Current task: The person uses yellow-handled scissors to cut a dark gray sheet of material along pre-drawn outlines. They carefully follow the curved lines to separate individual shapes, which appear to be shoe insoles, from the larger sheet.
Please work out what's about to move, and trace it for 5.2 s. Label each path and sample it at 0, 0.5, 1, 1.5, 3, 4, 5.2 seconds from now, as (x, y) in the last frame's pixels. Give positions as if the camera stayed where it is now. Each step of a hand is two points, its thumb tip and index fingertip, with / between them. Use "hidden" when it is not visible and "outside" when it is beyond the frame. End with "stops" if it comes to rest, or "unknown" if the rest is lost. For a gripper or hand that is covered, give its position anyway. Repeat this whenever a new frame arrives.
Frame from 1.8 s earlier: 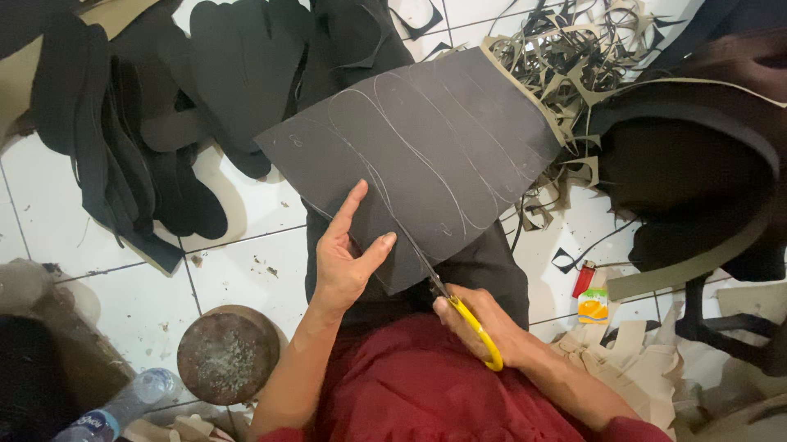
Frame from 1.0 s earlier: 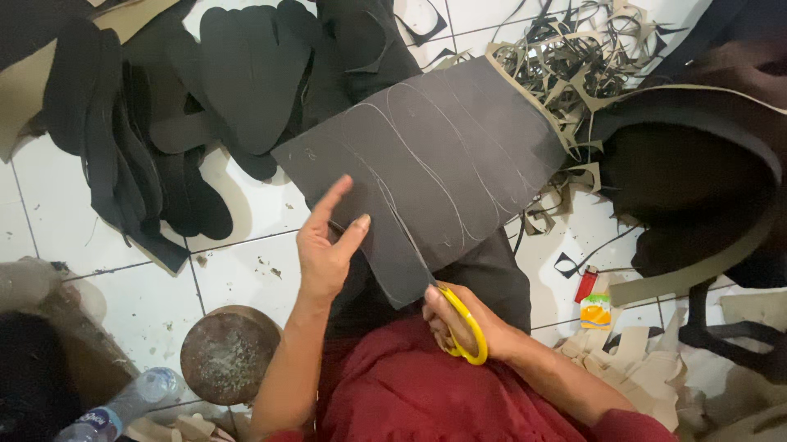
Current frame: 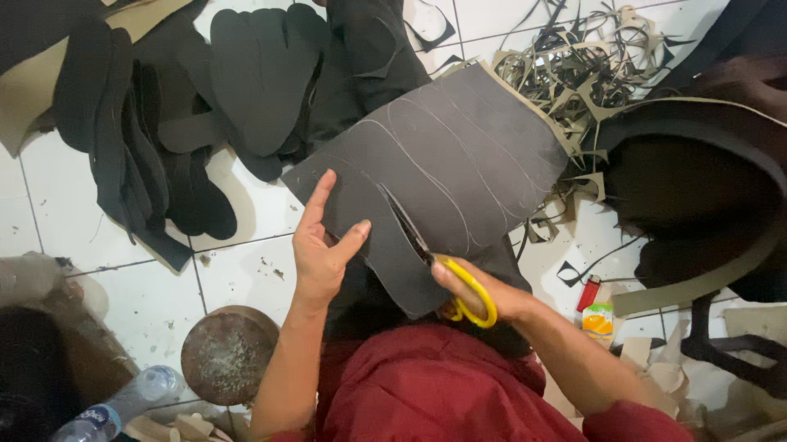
yellow-handled scissors: (438, 263) (436, 249) (419, 231) (388, 232) (428, 268) (427, 271) (432, 274)
dark gray sheet with drawn outlines: (433, 178) (436, 178) (435, 167) (435, 153) (461, 154) stops
dark gray insole piece: hidden hidden (365, 249) (343, 252) (318, 146) (304, 147) (323, 155)
left hand: (366, 225)/(329, 176) (373, 235)/(334, 182) (364, 243)/(330, 187) (347, 259)/(317, 206) (374, 225)/(343, 178) (362, 222)/(332, 168) (364, 228)/(334, 180)
right hand: (441, 270)/(427, 275) (427, 257)/(437, 286) (411, 235)/(426, 258) (379, 236)/(396, 256) (419, 277)/(408, 279) (406, 278)/(419, 278) (415, 272)/(420, 283)

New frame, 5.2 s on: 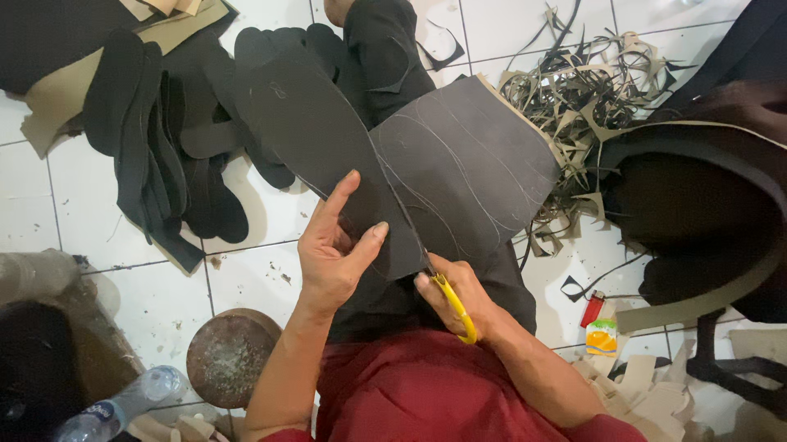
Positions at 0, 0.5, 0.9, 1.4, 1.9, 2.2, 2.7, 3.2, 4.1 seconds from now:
yellow-handled scissors: (438, 280) (443, 273) (446, 282) (445, 263) (437, 263) (437, 257) (444, 260) (450, 248) (463, 244)
dark gray insole piece: (338, 162) (353, 185) (361, 194) (382, 207) (359, 214) (379, 224) (374, 229) (387, 241) (381, 249)
left hand: (373, 232)/(348, 186) (380, 228)/(355, 176) (387, 233)/(368, 181) (400, 248)/(386, 198) (364, 221)/(338, 171) (388, 235)/(362, 185) (385, 237)/(358, 185) (398, 256)/(387, 200) (387, 266)/(395, 213)
right hand: (421, 278)/(426, 289) (431, 292)/(435, 278) (426, 290)/(425, 288) (435, 259)/(429, 266) (425, 264)/(423, 273) (427, 258)/(419, 261) (430, 254)/(427, 271) (434, 247)/(438, 248) (447, 243)/(444, 248)

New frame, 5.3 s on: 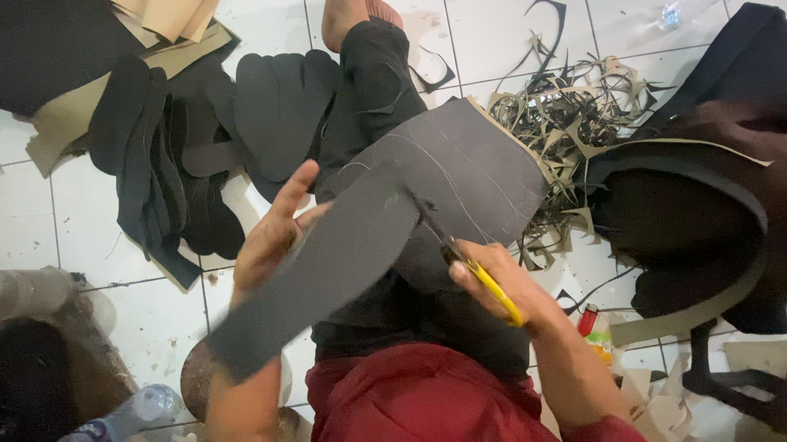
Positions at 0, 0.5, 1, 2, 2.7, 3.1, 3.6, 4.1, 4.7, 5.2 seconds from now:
yellow-handled scissors: (467, 263) (431, 269) (441, 268) (425, 273) (437, 272) (436, 277) (437, 270) (440, 275) (428, 274) (432, 279)
dark gray insole piece: (322, 268) (302, 234) (304, 235) (275, 185) (285, 165) (288, 161) (313, 166) (318, 173) (334, 194) (340, 209)
left hand: (332, 257)/(342, 203) (365, 224)/(368, 208) (365, 233)/(376, 237) (368, 225)/(307, 194) (364, 228)/(325, 186) (354, 234)/(320, 186) (373, 251)/(349, 201) (356, 256)/(343, 205) (356, 237)/(329, 180) (328, 213)/(324, 182)
right hand: (456, 266)/(465, 276) (417, 271)/(412, 275) (428, 265)/(422, 276) (411, 275)/(409, 284) (425, 270)/(427, 282) (422, 277)/(432, 291) (423, 267)/(423, 273) (426, 273)/(437, 283) (412, 281)/(420, 280) (414, 279)/(433, 291)

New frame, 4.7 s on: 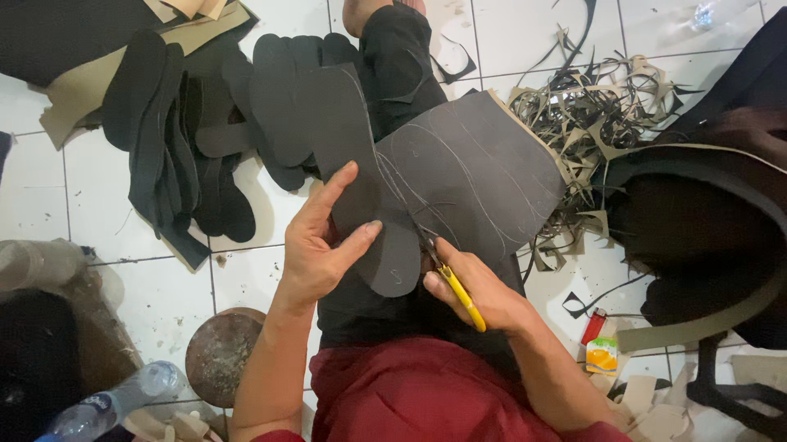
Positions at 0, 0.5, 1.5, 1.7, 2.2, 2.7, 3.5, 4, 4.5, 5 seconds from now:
yellow-handled scissors: (443, 269) (446, 274) (455, 281) (467, 304) (475, 334) (467, 309) (455, 265) (459, 262) (455, 262) (451, 263)
dark gray insole piece: (354, 182) (358, 198) (390, 223) (398, 226) (409, 237) (427, 252) (427, 281) (420, 285) (419, 272) (416, 266)
left hand: (374, 227)/(350, 167) (347, 201)/(344, 169) (385, 222)/(364, 168) (386, 227)/(365, 176) (382, 203)/(360, 157) (407, 221)/(389, 177) (414, 232)/(399, 187) (414, 245)/(406, 201) (422, 238)/(412, 206) (416, 228)/(401, 207)
right hand: (427, 275)/(434, 274) (428, 273)/(447, 287) (421, 266)/(422, 284) (426, 286)/(434, 295) (431, 299)/(439, 288) (429, 292)/(420, 258) (433, 253)/(432, 256) (440, 261)/(444, 265) (437, 260)/(443, 266) (432, 262)/(437, 265)

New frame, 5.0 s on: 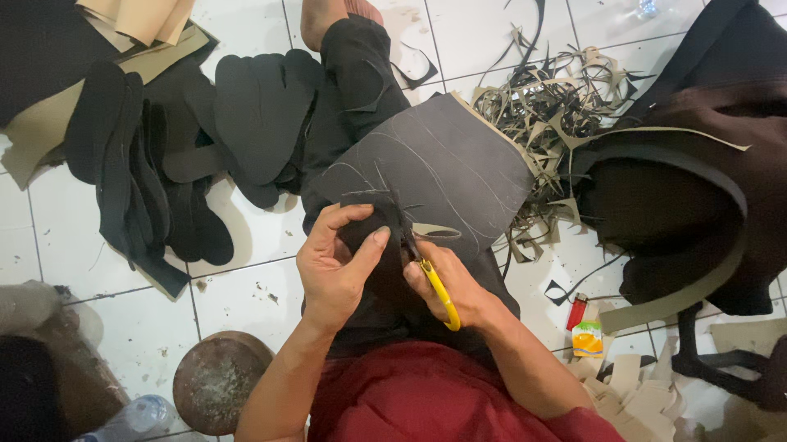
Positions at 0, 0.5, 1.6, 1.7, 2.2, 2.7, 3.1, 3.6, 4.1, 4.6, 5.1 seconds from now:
yellow-handled scissors: (424, 264) (422, 261) (437, 265) (441, 267) (457, 270) (456, 272) (470, 252) (433, 266) (407, 269) (411, 268) (419, 267)
dark gray insole piece: (386, 270) (378, 267) (363, 270) (359, 271) (350, 270) (358, 281) (338, 264) (311, 198) (314, 206) (312, 211) (308, 205)
left hand: (382, 234)/(366, 214) (381, 233)/(366, 210) (368, 247)/(361, 221) (365, 250)/(360, 223) (360, 260)/(360, 232) (367, 273)/(376, 246) (346, 246)/(324, 188) (346, 225)/(303, 174) (376, 227)/(339, 194) (378, 230)/(341, 199) (374, 226)/(337, 194)
right hand: (405, 265)/(411, 268) (404, 264)/(409, 264) (420, 266)/(430, 274) (424, 267)/(437, 274) (440, 272)/(459, 275) (443, 289)/(455, 281) (453, 251)/(455, 255) (417, 264)/(413, 277) (396, 268)/(368, 227) (397, 272)/(382, 253) (408, 266)/(395, 271)

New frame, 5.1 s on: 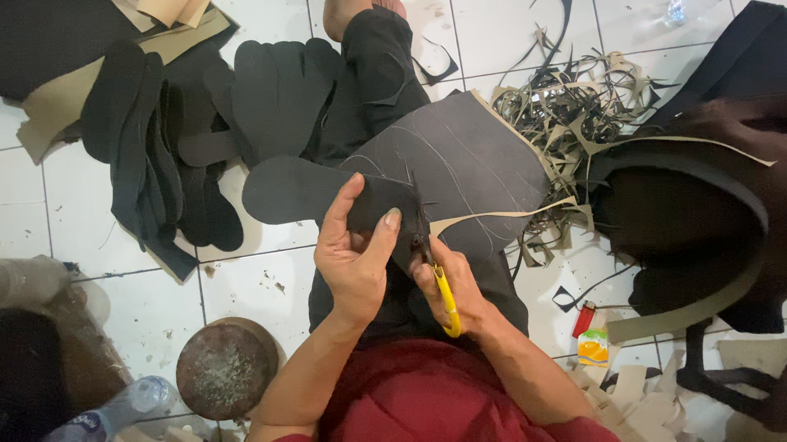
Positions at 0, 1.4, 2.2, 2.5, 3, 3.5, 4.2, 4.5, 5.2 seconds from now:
yellow-handled scissors: (434, 265) (457, 268) (470, 266) (505, 248) (520, 246) (509, 270) (455, 311) (444, 303) (437, 309)
dark gray sheet with drawn outlines: (451, 172) (451, 172) (451, 172) (451, 172) (451, 172) (444, 171) (406, 149) (407, 160) (401, 174)
dark gray insole piece: (326, 196) (316, 171) (317, 164) (283, 129) (273, 105) stops
left hand: (392, 221)/(357, 187) (391, 232)/(362, 175) (386, 236)/(370, 183) (323, 214)/(321, 180) (367, 266)/(360, 266) (414, 250)/(430, 236) (376, 209)/(359, 162) (395, 228)/(375, 182) (382, 225)/(364, 177)
right hand: (423, 263)/(410, 267) (440, 269)/(451, 276) (455, 268)/(461, 277) (503, 249)/(491, 268) (518, 246)/(497, 268) (497, 271)/(489, 283) (455, 321)/(445, 340) (440, 308)/(426, 320) (432, 327)/(432, 336)

